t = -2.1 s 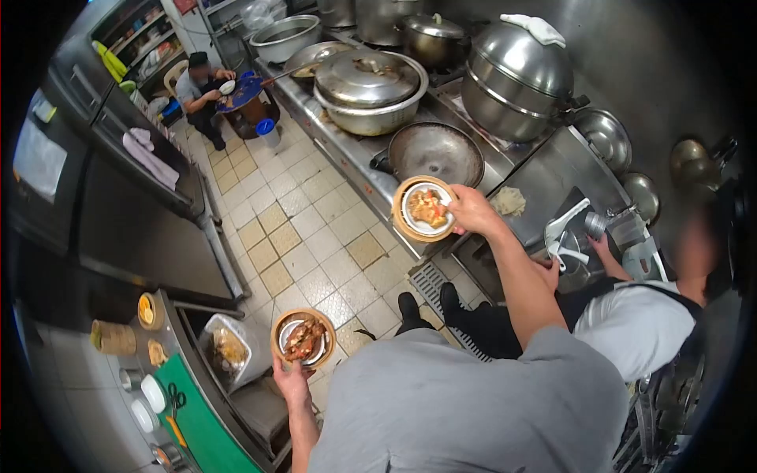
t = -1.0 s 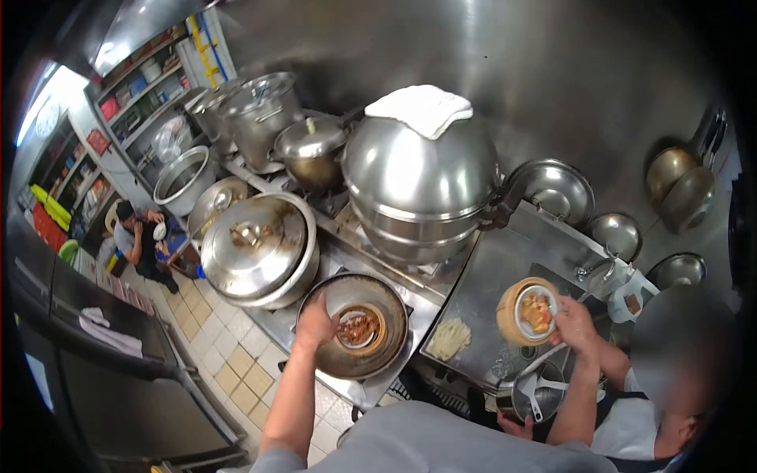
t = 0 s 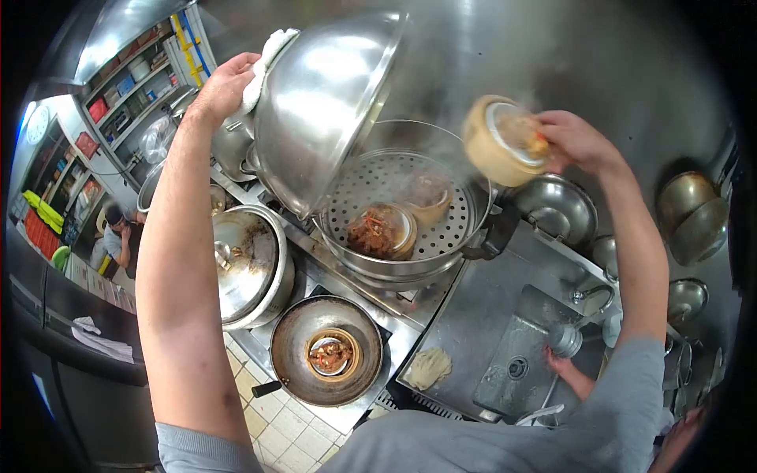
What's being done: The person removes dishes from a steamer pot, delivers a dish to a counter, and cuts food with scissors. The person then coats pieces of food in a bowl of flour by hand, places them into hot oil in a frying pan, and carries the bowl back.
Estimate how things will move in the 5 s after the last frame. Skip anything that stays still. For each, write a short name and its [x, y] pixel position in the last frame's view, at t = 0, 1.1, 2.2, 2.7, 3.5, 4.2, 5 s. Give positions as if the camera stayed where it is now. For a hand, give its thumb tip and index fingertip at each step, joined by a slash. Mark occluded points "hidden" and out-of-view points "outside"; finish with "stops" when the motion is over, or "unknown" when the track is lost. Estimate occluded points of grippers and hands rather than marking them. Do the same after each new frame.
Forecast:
bamboo basket with pale food and red garnish: [506, 141] hidden [361, 187] [361, 187] hidden hidden hidden
bamboo basket with brown meat on a white dish: [332, 355] [332, 355] [332, 355] [332, 355] [336, 356] [437, 267] [428, 168]
bamboo basket with reddish meat: [425, 197] [432, 206] [491, 345] [473, 346] stops
domed steel steamer lid: [325, 109] [332, 117] [294, 111] [298, 159] [346, 146] [351, 113] [345, 109]
white towel: [267, 65] [251, 72] [256, 64] hidden hidden [275, 75] [265, 75]
left hand: [257, 70]/[268, 60] [246, 74]/[255, 69] [253, 68]/[262, 61] [270, 65]/[268, 62] [273, 67]/[278, 63] [259, 74]/[270, 58] [248, 78]/[259, 64]
right hand: [532, 122]/[524, 130] [433, 170]/[433, 168] [515, 341]/[519, 343] [577, 319]/[573, 320] [346, 339]/[344, 332] [477, 241]/[463, 232] [412, 181]/[423, 179]

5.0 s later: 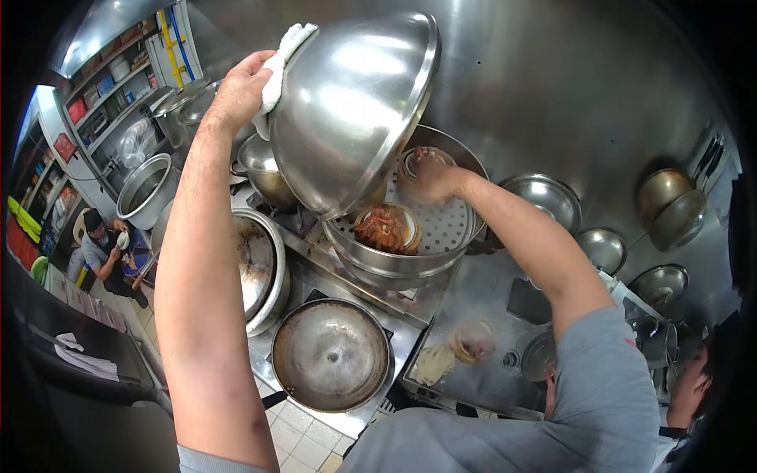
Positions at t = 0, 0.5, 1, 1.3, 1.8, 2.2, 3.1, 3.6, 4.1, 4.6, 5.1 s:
bamboo basket with reddish meat: [472, 341] [472, 341] [472, 341] [472, 341] hidden hidden hidden [446, 427] outside hidden hidden
bamboo basket heaped with chicken feet: [387, 231] [394, 222] [553, 218] [525, 314] [480, 332] [479, 336] [488, 343] [456, 394] outside hidden hidden
domed steel steamer lid: [351, 109] [351, 109] [361, 141] [405, 183] [410, 192] [417, 194] [409, 204] [409, 204] hidden hidden hidden
white towel: [279, 69] [276, 72] [300, 90] [328, 97] [388, 118] [442, 141] [407, 156] [407, 156] hidden hidden hidden
left hand: [269, 68]/[278, 55] [267, 68]/[274, 55] [320, 57]/[326, 47] [420, 112]/[420, 99] [435, 122]/[432, 114] [462, 127]/[456, 98] [471, 357]/[466, 338] [436, 438]/[413, 410] outside unknown
right hand: [418, 181]/[427, 180] [416, 200]/[418, 205] [588, 197]/[580, 205] [556, 306]/[550, 310] [504, 337]/[502, 335] [559, 313]/[556, 312] [515, 337]/[500, 337] [487, 375]/[469, 369] outside unknown

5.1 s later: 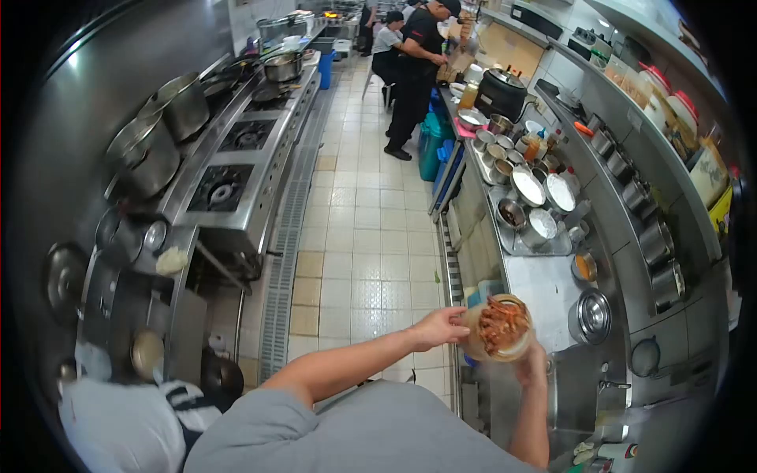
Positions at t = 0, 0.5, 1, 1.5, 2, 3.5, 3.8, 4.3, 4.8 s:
bamboo basket with reddish meat: [473, 336] [393, 171] hidden hidden hidden hidden hidden hidden hidden
bamboo basket heaped with chicken feet: [502, 328] [416, 171] [356, 90] [369, 64] [356, 44] [362, 22] [378, 23] [408, 27] [423, 33]
left hand: [469, 330]/[468, 309] [390, 171]/[391, 170] [340, 90]/[342, 91] [355, 59]/[358, 63] [345, 44]/[346, 46] [354, 21]/[356, 23] [372, 20]/[374, 22] [404, 23]/[407, 25] [422, 32]/[424, 33]
right hand: [531, 326]/[518, 318] [435, 161]/[427, 163] [371, 81]/[367, 86] [383, 60]/[380, 64] [365, 39]/[363, 43] [368, 20]/[366, 22] [384, 22]/[383, 23] [410, 27]/[410, 28] [425, 31]/[425, 33]

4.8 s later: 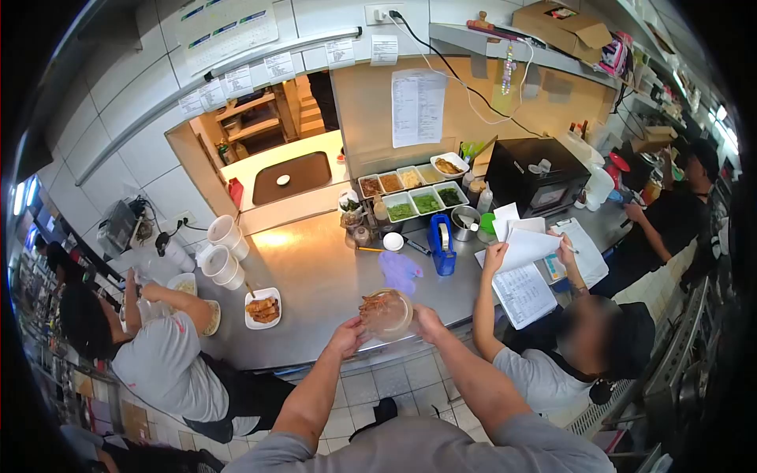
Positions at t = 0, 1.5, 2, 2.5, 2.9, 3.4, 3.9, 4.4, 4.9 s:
left hand: [365, 322]/[369, 314] [595, 426]/[594, 425] [625, 353]/[623, 350] [641, 311]/[638, 310] [656, 292]/[654, 293] [675, 244]/[674, 245] [676, 265]/[673, 265] [685, 263]/[685, 264] [682, 269]/[680, 270]
right hand: [411, 300]/[403, 303] [619, 456]/[613, 457] [690, 387]/[686, 387] unknown

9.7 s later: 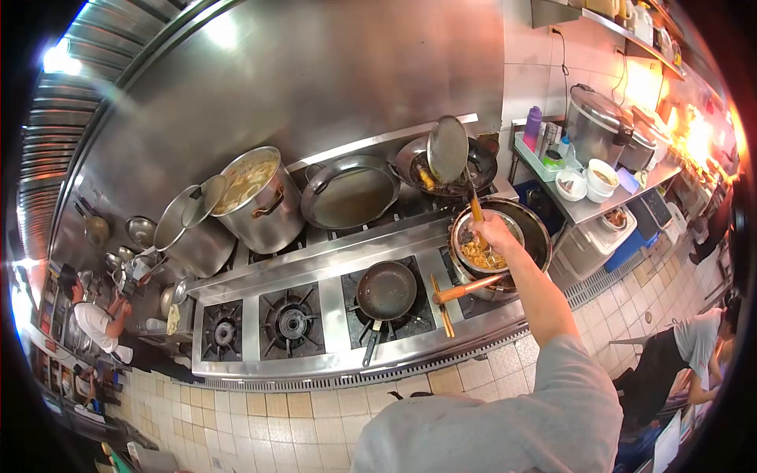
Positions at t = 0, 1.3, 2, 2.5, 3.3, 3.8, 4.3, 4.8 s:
mesh skimmer with wooden handle: hidden [430, 145] [439, 152] [465, 147] [434, 136] [459, 150] [471, 156] [444, 148]
golden fried roll: hidden [417, 177] [436, 172] [448, 169] [441, 175] [453, 174] [456, 173] [437, 180]

